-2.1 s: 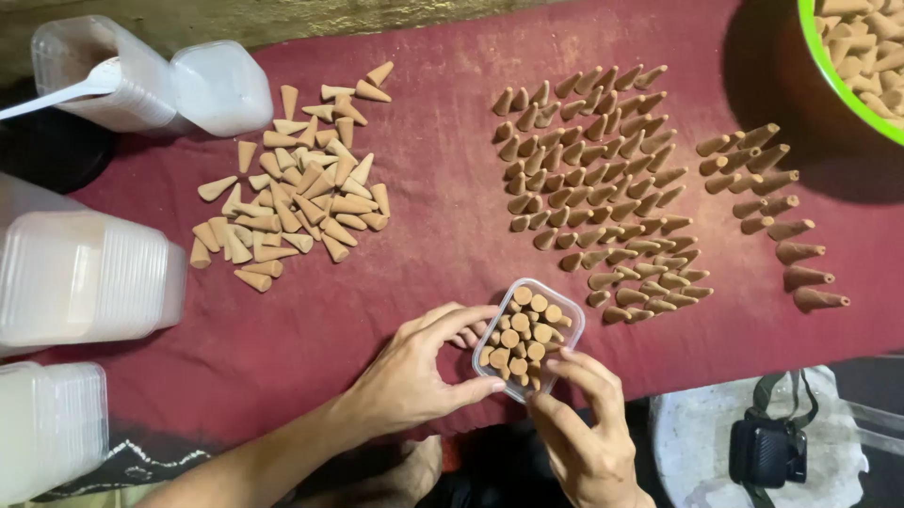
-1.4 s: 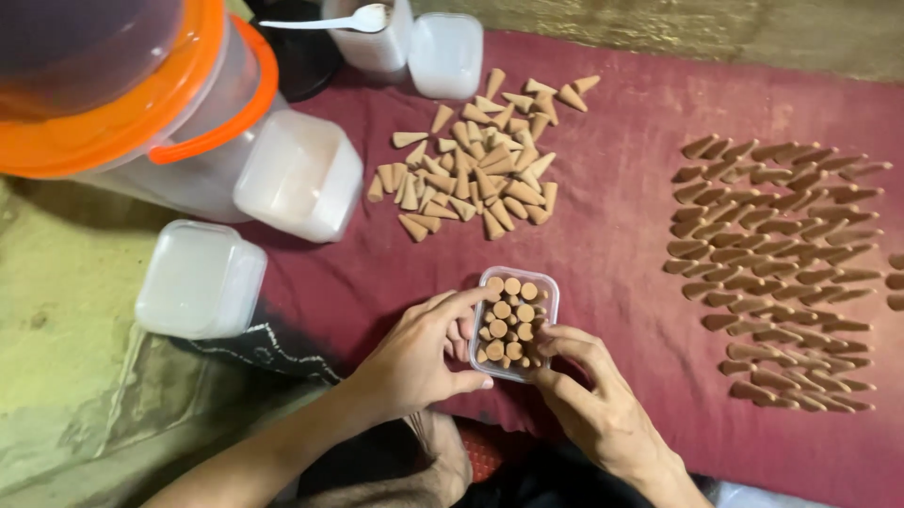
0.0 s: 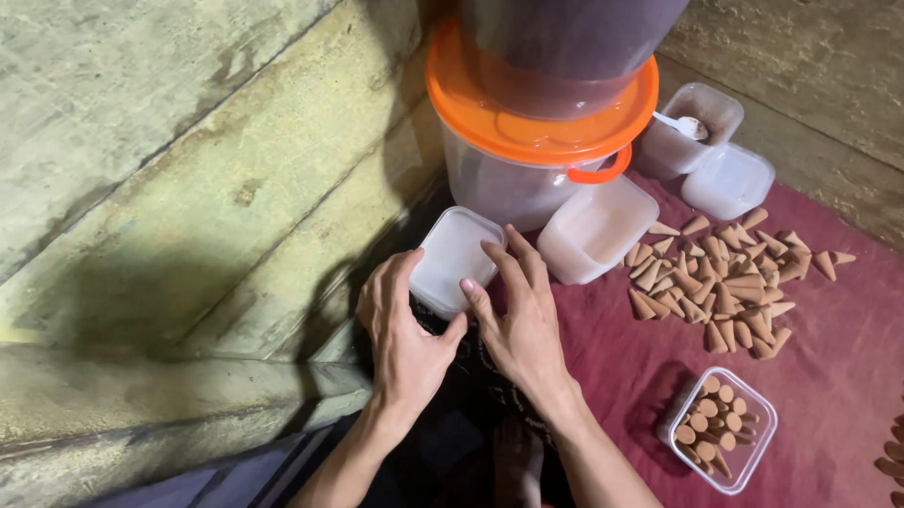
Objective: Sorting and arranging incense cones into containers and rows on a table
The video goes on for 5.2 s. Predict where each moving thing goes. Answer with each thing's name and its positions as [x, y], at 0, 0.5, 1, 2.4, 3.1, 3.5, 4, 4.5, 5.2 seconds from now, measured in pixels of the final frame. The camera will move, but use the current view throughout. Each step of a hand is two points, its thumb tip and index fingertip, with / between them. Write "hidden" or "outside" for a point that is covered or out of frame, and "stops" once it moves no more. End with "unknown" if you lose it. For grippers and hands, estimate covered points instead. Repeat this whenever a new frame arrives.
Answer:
clear plastic container filled with incense cones: [718, 428] [718, 428] [718, 428] [718, 428] [739, 432] [743, 434] [727, 425] [735, 429] [718, 433]
clear plastic lid: [456, 260] [456, 261] [479, 298] [714, 432] [727, 429] [732, 431] [721, 425] [727, 426] [712, 429]
left hand: [460, 315]/[421, 252] [463, 320]/[421, 252] [488, 355]/[442, 294] outside/[718, 417] [773, 476]/[749, 391] [779, 474]/[777, 381] [769, 465]/[758, 376] [758, 468]/[757, 363] [702, 443]/[684, 356]
right hand: [465, 280]/[484, 244] [466, 286]/[484, 253] [504, 315]/[515, 292] [773, 423]/[768, 398] [769, 412]/[782, 391] [737, 464]/[771, 407] [724, 462]/[749, 406] [727, 463]/[767, 416] [716, 501]/[758, 433]

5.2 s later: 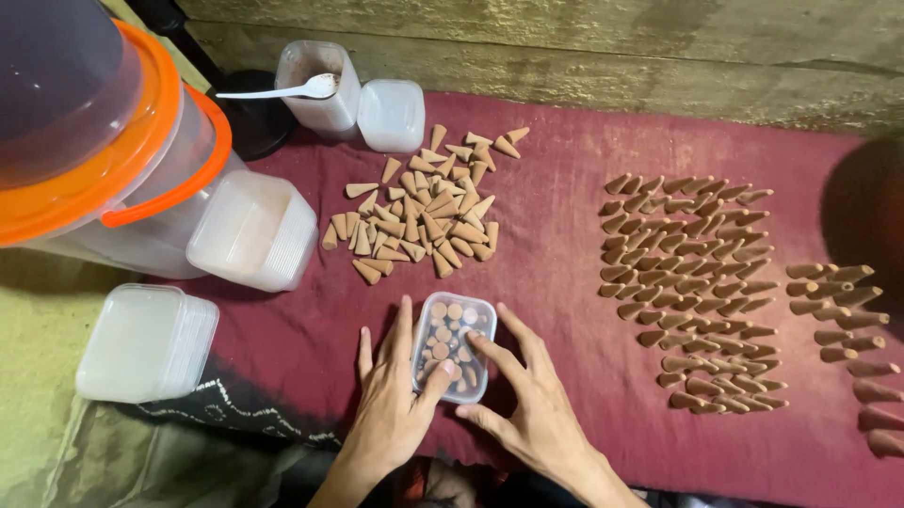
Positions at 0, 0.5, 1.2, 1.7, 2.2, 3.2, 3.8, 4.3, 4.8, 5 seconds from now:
clear plastic container filled with incense cones: [453, 350] [489, 335] [597, 163] [600, 119] stops
clear plastic lid: [453, 347] [489, 332] [599, 158] [601, 113] stops
left hand: [451, 364]/[408, 298] [486, 344]/[465, 285] [595, 227]/[563, 133] [586, 159]/[566, 94] [584, 156]/[559, 92] [500, 287]/[491, 267] [285, 279]/[169, 266] [285, 263]/[185, 242] [287, 273]/[187, 248] [289, 277]/[187, 253]
right hand: [458, 415]/[474, 334] [482, 415]/[532, 310] [622, 181]/[641, 158] [618, 139]/[637, 124] [618, 142]/[645, 116] [558, 343]/[572, 290] [361, 302]/[356, 282] [292, 204]/[301, 181] [285, 210]/[287, 178] [280, 208]/[285, 182]

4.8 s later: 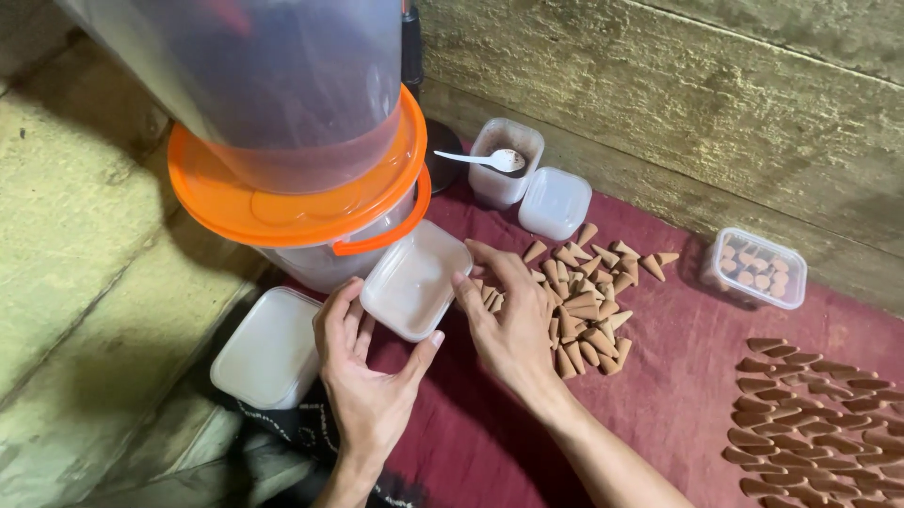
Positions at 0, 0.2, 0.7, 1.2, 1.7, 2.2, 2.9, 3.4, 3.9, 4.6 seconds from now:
empty clear plastic container: [415, 279] [415, 283] [413, 289] [416, 295] [469, 351] [624, 496] [631, 498] stops
left hand: [436, 337]/[360, 285] [437, 341]/[358, 290] [431, 349]/[351, 296] [432, 361]/[354, 302] [477, 424]/[387, 350] outside/[583, 443] outside/[607, 437] outside/[595, 434] outside/[600, 435] [598, 403]/[593, 397]
right hand: [458, 278]/[465, 246] [459, 278]/[464, 250] [456, 293]/[464, 264] [455, 302]/[471, 275] [521, 367]/[538, 327] outside/[680, 497] outside outside outside outside

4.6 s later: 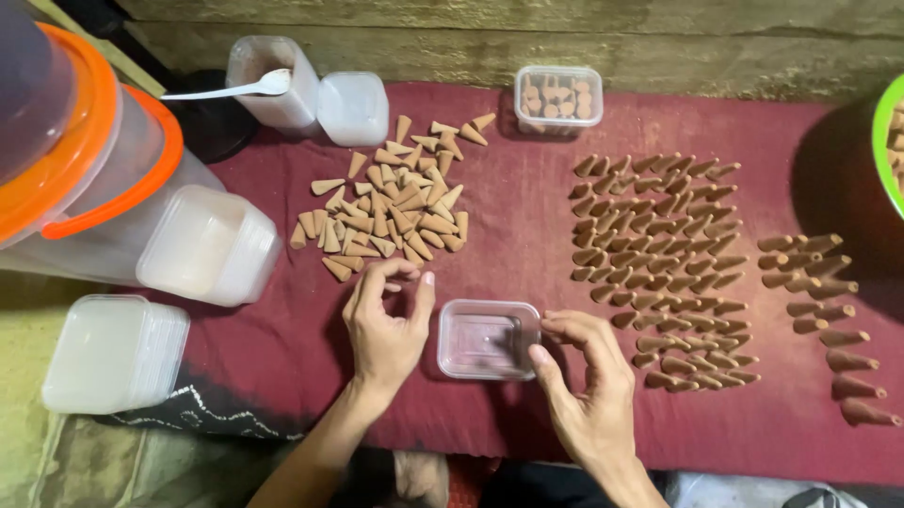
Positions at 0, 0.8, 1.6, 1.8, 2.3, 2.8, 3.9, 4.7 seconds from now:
brown incense cone: hidden hidden [458, 245] [459, 236] [484, 206] [475, 203] [461, 195] [460, 195]
left hand: [424, 276]/[415, 272] [374, 242]/[375, 237] [421, 269]/[406, 250] [421, 268]/[407, 248] [383, 231]/[364, 217] [386, 250]/[371, 227] [364, 249]/[357, 244] [364, 252]/[337, 212]
right hand: [538, 349]/[545, 327] [450, 264]/[452, 244] [460, 266]/[462, 247] [461, 252]/[458, 234] [481, 211]/[480, 202] [474, 208]/[473, 201] [461, 201]/[455, 190] [463, 200]/[459, 193]

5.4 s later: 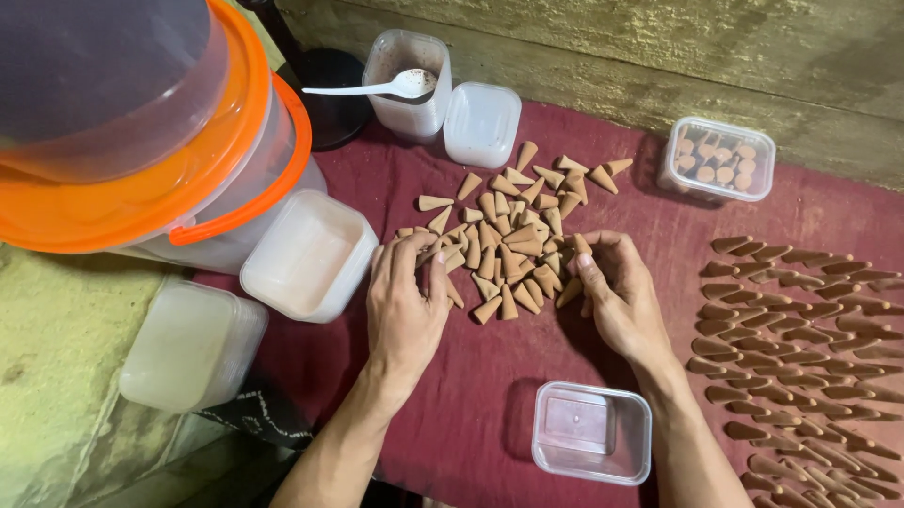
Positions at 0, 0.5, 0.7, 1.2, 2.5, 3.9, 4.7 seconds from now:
brown incense cone: [581, 247] [581, 248] [581, 246] [583, 246] [581, 246] [578, 246] [562, 254]
left hand: [438, 255]/[437, 240] [417, 276]/[426, 238] [410, 275]/[422, 232] [436, 307]/[405, 269] [498, 301]/[487, 270] [525, 269]/[525, 254] [557, 255]/[557, 246]

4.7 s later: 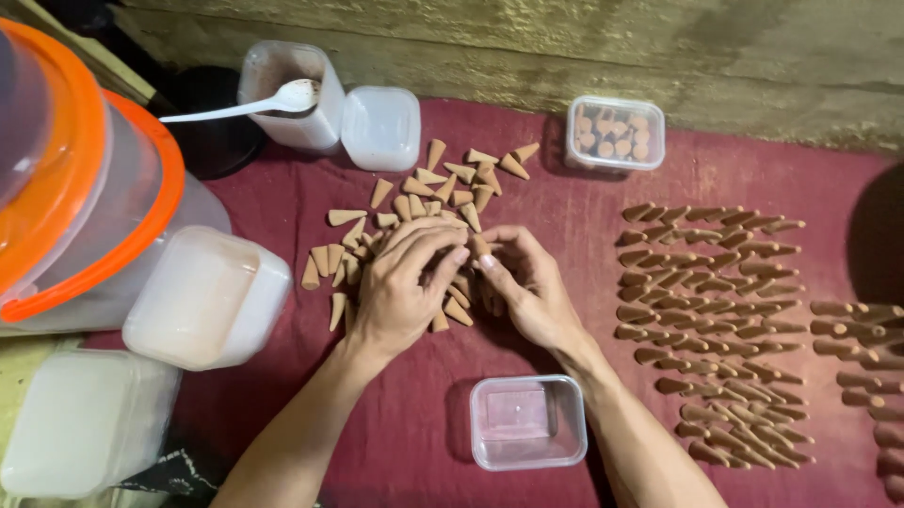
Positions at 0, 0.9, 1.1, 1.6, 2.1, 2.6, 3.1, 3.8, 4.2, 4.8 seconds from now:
brown incense cone: [479, 247] [713, 396] [729, 445] [899, 467] [876, 413] [868, 406] [858, 402] [850, 400] [844, 410] [828, 456]
brown incense cone: hidden [599, 348] [666, 393] [844, 436] [836, 407] [829, 383] [824, 364] [823, 366] [827, 350] [827, 350]
left hand: [466, 251]/[467, 242] [605, 365]/[614, 353] [670, 410]/[674, 395] [827, 450]/[849, 436] [815, 385]/[822, 376] [811, 380]/[814, 370] [819, 383]/[827, 375] [811, 389]/[829, 375] [796, 392]/[816, 368] [560, 357]/[564, 312]
right hand: [487, 256]/[479, 239] [700, 412]/[716, 385] [716, 457]/[731, 439] [883, 468]/outside [863, 414]/[889, 410] [861, 407]/[882, 405] [850, 406]/[870, 403] [837, 402]/[863, 404] [827, 400]/[859, 403] [829, 447]/[845, 471]

